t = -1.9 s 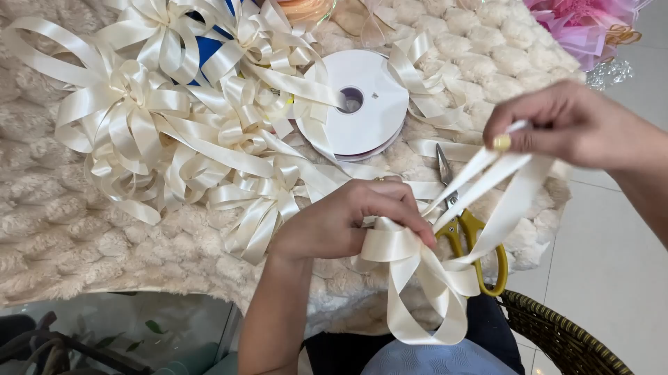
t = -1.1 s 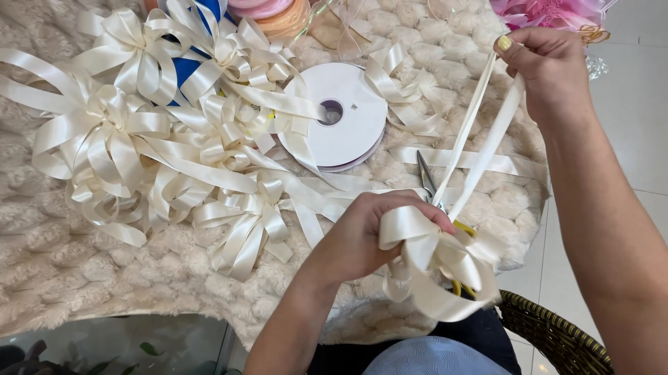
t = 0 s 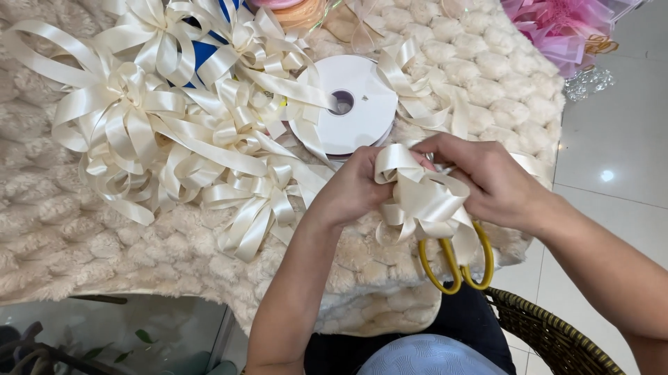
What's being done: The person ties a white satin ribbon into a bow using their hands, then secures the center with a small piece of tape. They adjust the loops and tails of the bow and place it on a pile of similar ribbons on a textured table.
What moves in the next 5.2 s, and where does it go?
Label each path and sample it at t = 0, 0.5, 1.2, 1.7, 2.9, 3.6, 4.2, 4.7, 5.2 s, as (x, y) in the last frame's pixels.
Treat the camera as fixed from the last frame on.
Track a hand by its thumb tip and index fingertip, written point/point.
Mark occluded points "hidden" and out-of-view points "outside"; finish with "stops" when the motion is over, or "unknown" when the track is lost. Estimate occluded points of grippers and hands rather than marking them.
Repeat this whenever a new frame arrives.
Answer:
white satin ribbon bow: (423, 198) (498, 237) (539, 207) (571, 195) (553, 190) (575, 193) (576, 183) (591, 184) (564, 173)
left hand: (422, 189)/(431, 171) (487, 233)/(514, 204) (573, 234)/(561, 199) (631, 234)/(621, 209) (587, 212)/(582, 184) (602, 216)/(593, 210) (595, 199)/(584, 176) (623, 212)/(613, 196) (602, 195)/(602, 178)
right hand: (432, 171)/(409, 157) (503, 206)/(499, 206) (564, 224)/(583, 220) (595, 227)/(612, 220) (602, 241)/(624, 221) (647, 237)/(626, 268) outside (617, 252)/(651, 230) (600, 241)/(618, 184)

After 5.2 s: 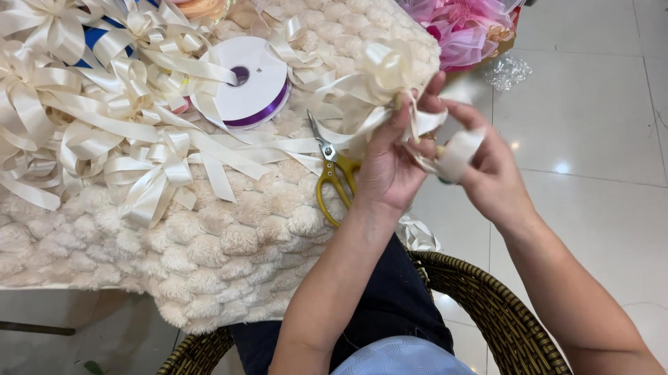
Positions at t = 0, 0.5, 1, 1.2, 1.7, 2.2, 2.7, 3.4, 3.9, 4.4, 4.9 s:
white satin ribbon bow: (384, 96) (375, 108) (384, 108) (381, 107) (393, 127) (388, 134) (374, 129) (421, 124) (408, 133) (407, 136) (394, 130)
left hand: (408, 106)/(413, 96) (399, 112)/(403, 105) (417, 116)/(428, 106) (415, 113)/(419, 109) (416, 147)/(421, 140) (412, 155)/(407, 170) (388, 154)/(379, 175) (421, 139)/(436, 146) (412, 151)/(439, 158) (401, 154)/(418, 163) (403, 174)/(415, 172)
right hand: (426, 153)/(436, 105) (511, 99)/(508, 103) (474, 84)/(476, 82) (464, 89)/(466, 94) (488, 13)/(503, 46) (429, 43)/(429, 28) (400, 50)/(393, 42) (510, 92)/(501, 100) (448, 172)/(466, 198) (436, 181)/(441, 188) (431, 114)/(435, 108)

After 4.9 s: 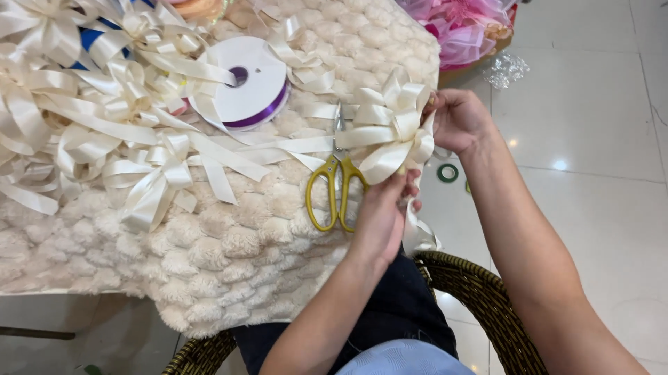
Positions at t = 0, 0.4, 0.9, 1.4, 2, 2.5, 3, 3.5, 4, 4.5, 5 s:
white satin ribbon bow: (395, 125) (388, 125) (382, 128) (364, 130) (359, 138) (401, 146) (408, 167) (436, 193) (424, 190) (428, 199) (314, 54)
left hand: (404, 169)/(416, 167) (374, 160)/(377, 161) (395, 153)/(403, 140) (384, 144)/(385, 163) (383, 156)/(378, 176) (384, 164)/(386, 172) (387, 174)/(387, 189) (419, 202)/(417, 208) (398, 195)/(399, 199) (402, 206)/(407, 208) (315, 81)/(322, 79)
right hand: (431, 108)/(435, 102) (432, 96)/(443, 81) (421, 97)/(432, 82) (398, 83)/(413, 88) (392, 84)/(406, 84) (479, 178)/(454, 152) (490, 180)/(464, 165) (421, 119)/(367, 153) (455, 174)/(432, 124) (462, 168)/(445, 127) (443, 142)/(427, 127)

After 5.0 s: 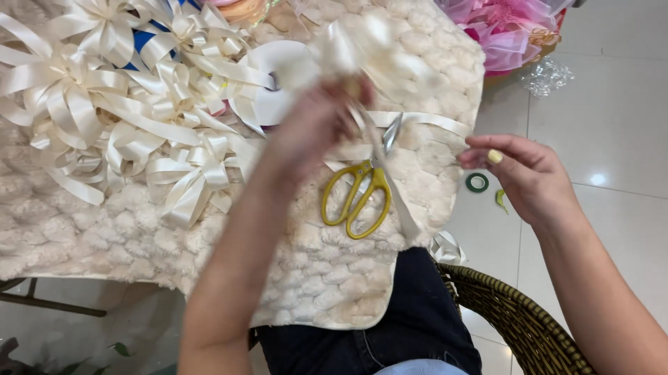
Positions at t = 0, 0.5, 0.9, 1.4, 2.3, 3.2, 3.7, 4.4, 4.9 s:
white satin ribbon bow: (360, 63) (189, 35) stops
long white satin ribbon: (417, 118) (417, 118) (432, 124) (512, 186) (493, 115) (361, 109) (368, 122) (446, 140) (455, 139)
left hand: (364, 93)/(370, 91) (299, 105)/(305, 79) (408, 191)/(423, 180) (485, 204)/(498, 199) (431, 121)/(420, 111) (355, 99)/(345, 92) (358, 96)/(353, 83) (437, 148)/(432, 119) (445, 160)/(438, 132)
right hand: (490, 159)/(472, 141) (443, 153)/(430, 145) (460, 143)/(462, 138) (542, 141)/(571, 95) (512, 193)/(509, 186) (446, 212)/(440, 171) unknown

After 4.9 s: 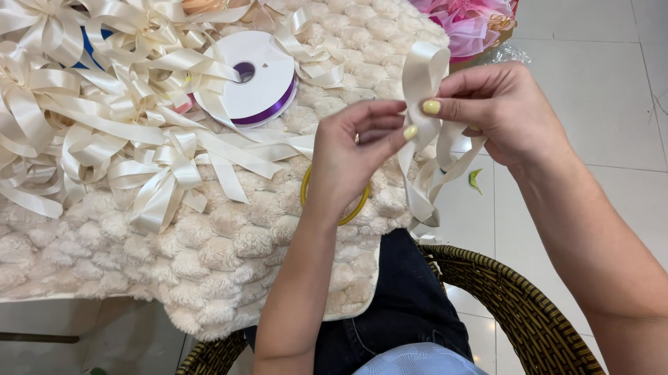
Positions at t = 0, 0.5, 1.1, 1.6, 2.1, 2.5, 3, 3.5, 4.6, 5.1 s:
long white satin ribbon: (424, 115) (424, 125) (353, 81) (365, 94) (434, 119) (426, 122) (415, 117) (354, 99) (419, 119) (431, 146)
left hand: (416, 136)/(407, 110) (414, 131)/(411, 106) (341, 78)/(329, 69) (361, 84)/(352, 79) (422, 134)/(415, 120) (417, 126)/(410, 112) (398, 116)/(394, 103) (349, 89)/(345, 79) (410, 125)/(406, 113) (420, 146)/(416, 137)
right hand: (426, 108)/(428, 98) (422, 117)/(420, 100) (380, 200)/(369, 158) (409, 140)/(403, 121) (430, 112)/(437, 108) (423, 135)/(428, 125) (439, 120)/(435, 132) (491, 129)/(471, 133) (480, 119)/(446, 86) unknown

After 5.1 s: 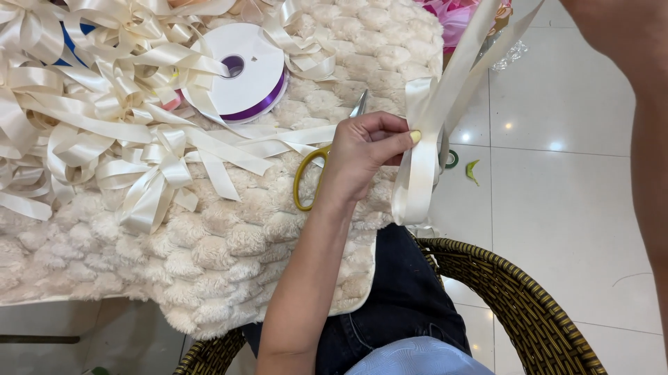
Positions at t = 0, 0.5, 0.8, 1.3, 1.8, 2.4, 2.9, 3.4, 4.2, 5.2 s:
long white satin ribbon: (426, 138) (434, 137) (433, 130) (442, 128) (456, 135) (403, 83) (388, 64) (478, 122) (459, 145) (456, 150)
left hand: (415, 138)/(411, 129) (423, 141)/(420, 134) (428, 134)/(421, 130) (432, 137)/(427, 130) (444, 149)/(436, 122) (397, 85)/(391, 86) (382, 68)/(377, 73) (467, 127)/(466, 116) (461, 145)/(456, 143) (451, 153)/(447, 146)

